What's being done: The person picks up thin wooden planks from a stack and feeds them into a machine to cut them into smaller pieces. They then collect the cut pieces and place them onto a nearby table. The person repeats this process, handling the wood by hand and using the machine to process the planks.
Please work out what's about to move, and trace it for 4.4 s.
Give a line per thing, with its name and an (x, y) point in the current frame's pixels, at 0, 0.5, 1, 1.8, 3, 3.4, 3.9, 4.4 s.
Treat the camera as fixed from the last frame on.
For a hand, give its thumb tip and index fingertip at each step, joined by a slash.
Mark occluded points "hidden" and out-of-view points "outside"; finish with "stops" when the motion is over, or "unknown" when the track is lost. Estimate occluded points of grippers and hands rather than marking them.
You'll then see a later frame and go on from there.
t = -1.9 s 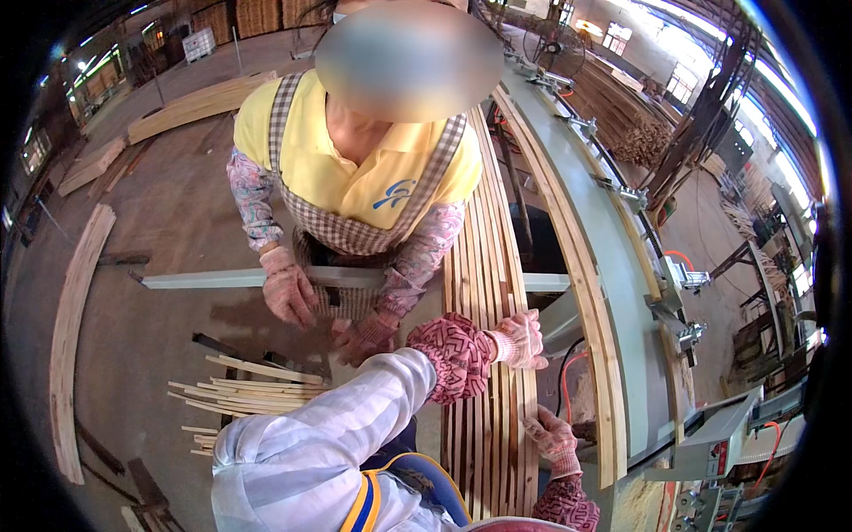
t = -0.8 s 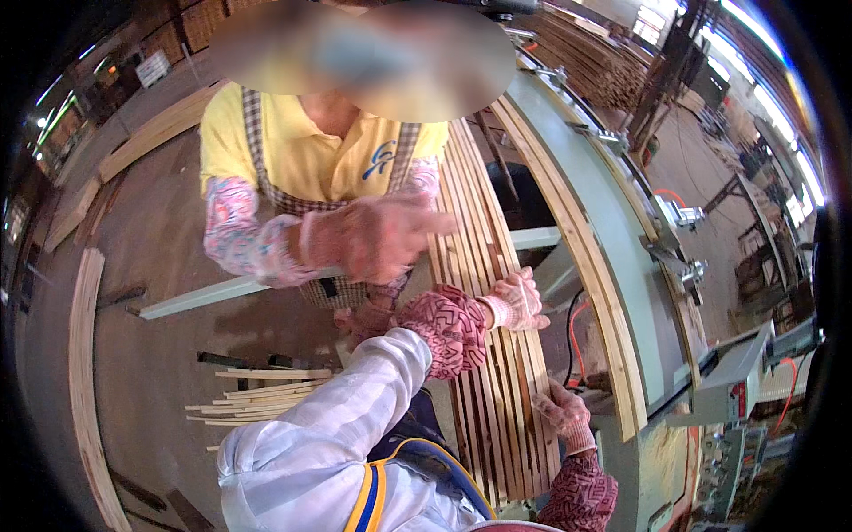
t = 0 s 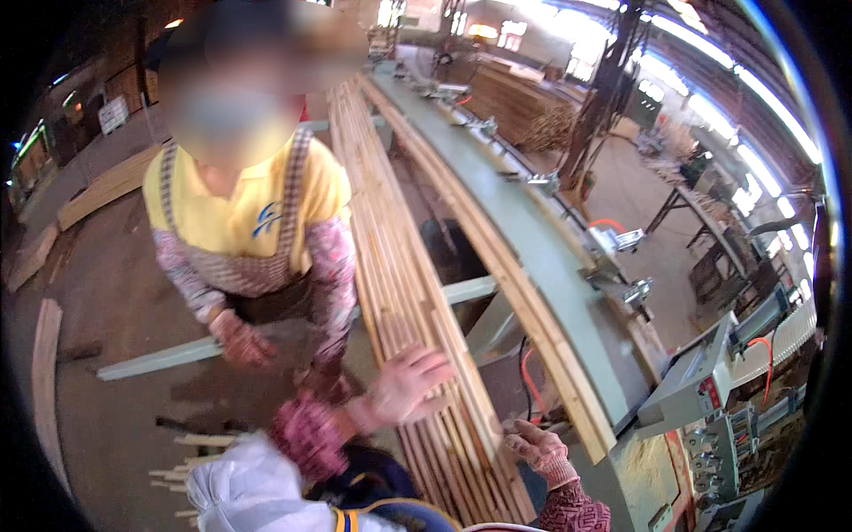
bundle of long thin wooden strips: (403, 299) (381, 310) (372, 307) (408, 346) stops
left hand: (449, 401)/(455, 366) (406, 427)/(411, 402) (401, 425)/(415, 400) (343, 408)/(334, 396) (328, 415)/(343, 409) (378, 433)/(374, 420) (390, 440)/(375, 424) (380, 432)/(383, 425)
right hand: (517, 441)/(520, 425) (474, 415)/(479, 405) (464, 420)/(475, 416) (506, 391)/(507, 381) (624, 387)/(634, 367) (549, 451)/(553, 439) (538, 458)/(541, 448) (538, 465)/(540, 455)

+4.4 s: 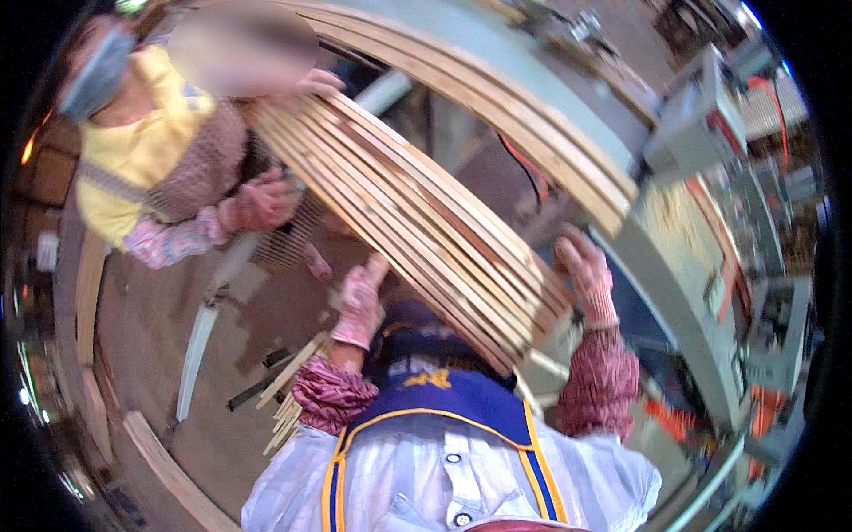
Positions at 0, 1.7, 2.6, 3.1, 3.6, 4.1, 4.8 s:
bundle of long thin wooden strips: (389, 193) (353, 155) (348, 152) (342, 142) (350, 159) (377, 175) (361, 168)
left hand: (382, 272)/(385, 262) (399, 283)/(416, 251) (407, 276)/(419, 251) (411, 267)/(427, 248) (402, 277)/(417, 249) (399, 287)/(414, 254) (406, 273)/(418, 245)
right hand: (564, 246)/(564, 233) (602, 265)/(592, 254) (596, 266)/(584, 252) (588, 271)/(579, 256) (588, 267)/(579, 254) (584, 283)/(581, 266) (578, 276)/(577, 261)

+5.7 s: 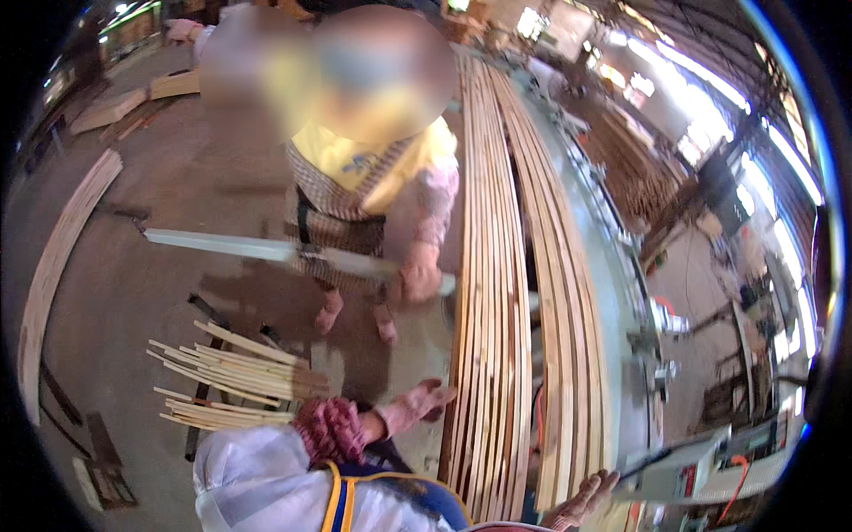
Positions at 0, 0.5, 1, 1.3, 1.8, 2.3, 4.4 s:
bundle of long thin wooden strips: (493, 286) (493, 286) (493, 286) (493, 286) (493, 286) (493, 286) (484, 359)
long narrow wooden plank: (546, 293) (546, 293) (546, 293) (546, 293) (553, 313) (547, 305) (521, 361)
left hand: (431, 410)/(445, 392) (272, 328)/(282, 322) (417, 372)/(412, 350) (472, 399)/(458, 370) (462, 399)/(448, 369) (433, 385)/(421, 376) (418, 403)/(428, 400)
right hand: (581, 446)/(599, 438) (551, 374)/(553, 367) (583, 394)/(588, 375) (640, 413)/(643, 387) (543, 438)/(559, 428) (540, 443)/(561, 421) (525, 449)/(530, 436)

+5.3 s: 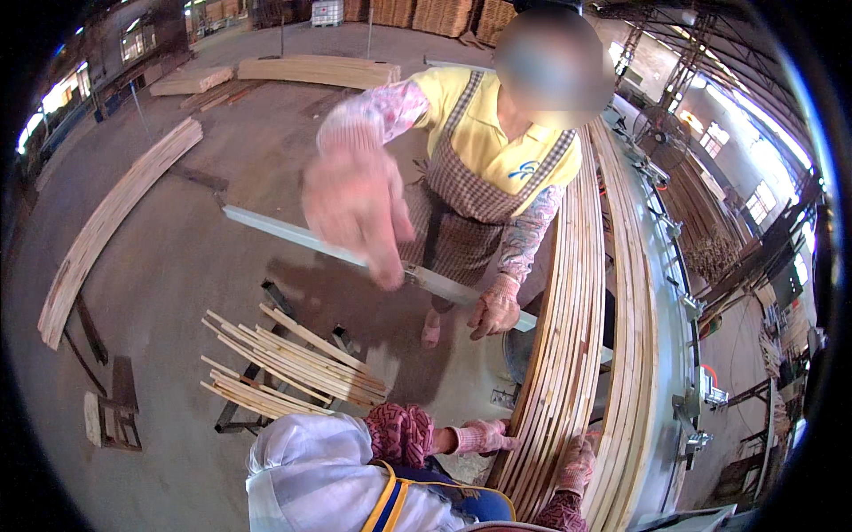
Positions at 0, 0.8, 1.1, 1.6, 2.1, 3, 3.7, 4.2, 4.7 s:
bundle of long thin wooden strips: (566, 332) (571, 349) (574, 352) (572, 357) (571, 356) (574, 352) (545, 367) stops
long narrow wooden plank: (594, 339) (597, 355) (599, 360) (600, 363) (599, 363) (599, 359) hidden hidden hidden
left hand: (519, 447)/(505, 431) (517, 448)/(493, 435) (516, 448)/(496, 438) (514, 450)/(491, 433) (519, 447)/(495, 436) (513, 412)/(511, 382) (513, 418)/(506, 392) (500, 415)/(486, 381) (523, 451)/(554, 417)
right hand: (580, 439)/(579, 444) (579, 438)/(578, 443) (578, 441)/(579, 444) (575, 440)/(575, 446) (576, 440)/(582, 439) (558, 493)/(571, 487) (579, 509)/(593, 502) (573, 519)/(590, 513) outside

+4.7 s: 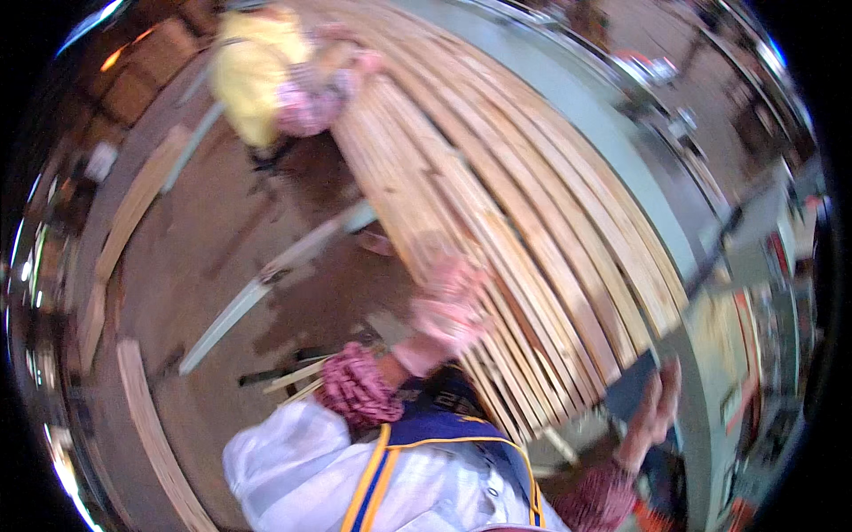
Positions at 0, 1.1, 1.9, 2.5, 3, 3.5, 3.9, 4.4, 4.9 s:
bundle of long thin wooden strips: (439, 219) (439, 219) (439, 219) (454, 228) (445, 226) (437, 219) (433, 212) (422, 215) (430, 215)
left hand: (489, 309)/(477, 258) (525, 403)/(517, 356) (470, 338)/(427, 313) (478, 336)/(439, 325) (470, 355)/(468, 327) (461, 347)/(468, 324) (458, 349)/(469, 324) (448, 345)/(474, 324) (456, 352)/(474, 323)
right hand: (658, 378)/(675, 361) (620, 404)/(633, 382) (606, 353)/(620, 329) (589, 344)/(598, 325) (565, 354)/(573, 334) stops

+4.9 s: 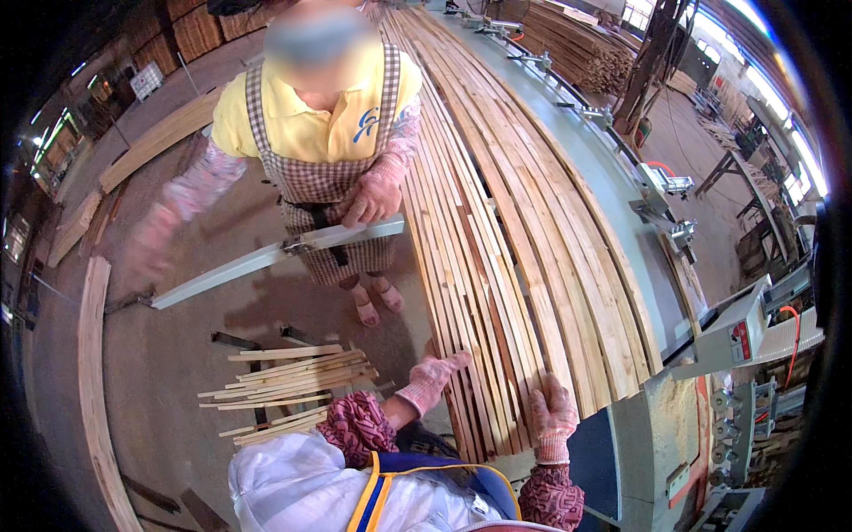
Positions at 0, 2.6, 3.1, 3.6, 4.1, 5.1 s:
bundle of long thin wooden strips: (455, 239) (487, 311) stops
left hand: (436, 373)/(458, 350) (427, 390)/(405, 365) (420, 382)/(410, 354) (390, 281)/(395, 279) (407, 304)/(412, 292) (428, 354)/(416, 315)
right hand: (536, 395)/(551, 377) (570, 435)/(563, 426) (574, 430)/(564, 439) (581, 446)/(574, 448) (569, 439)/(559, 436) (546, 419)/(540, 416)

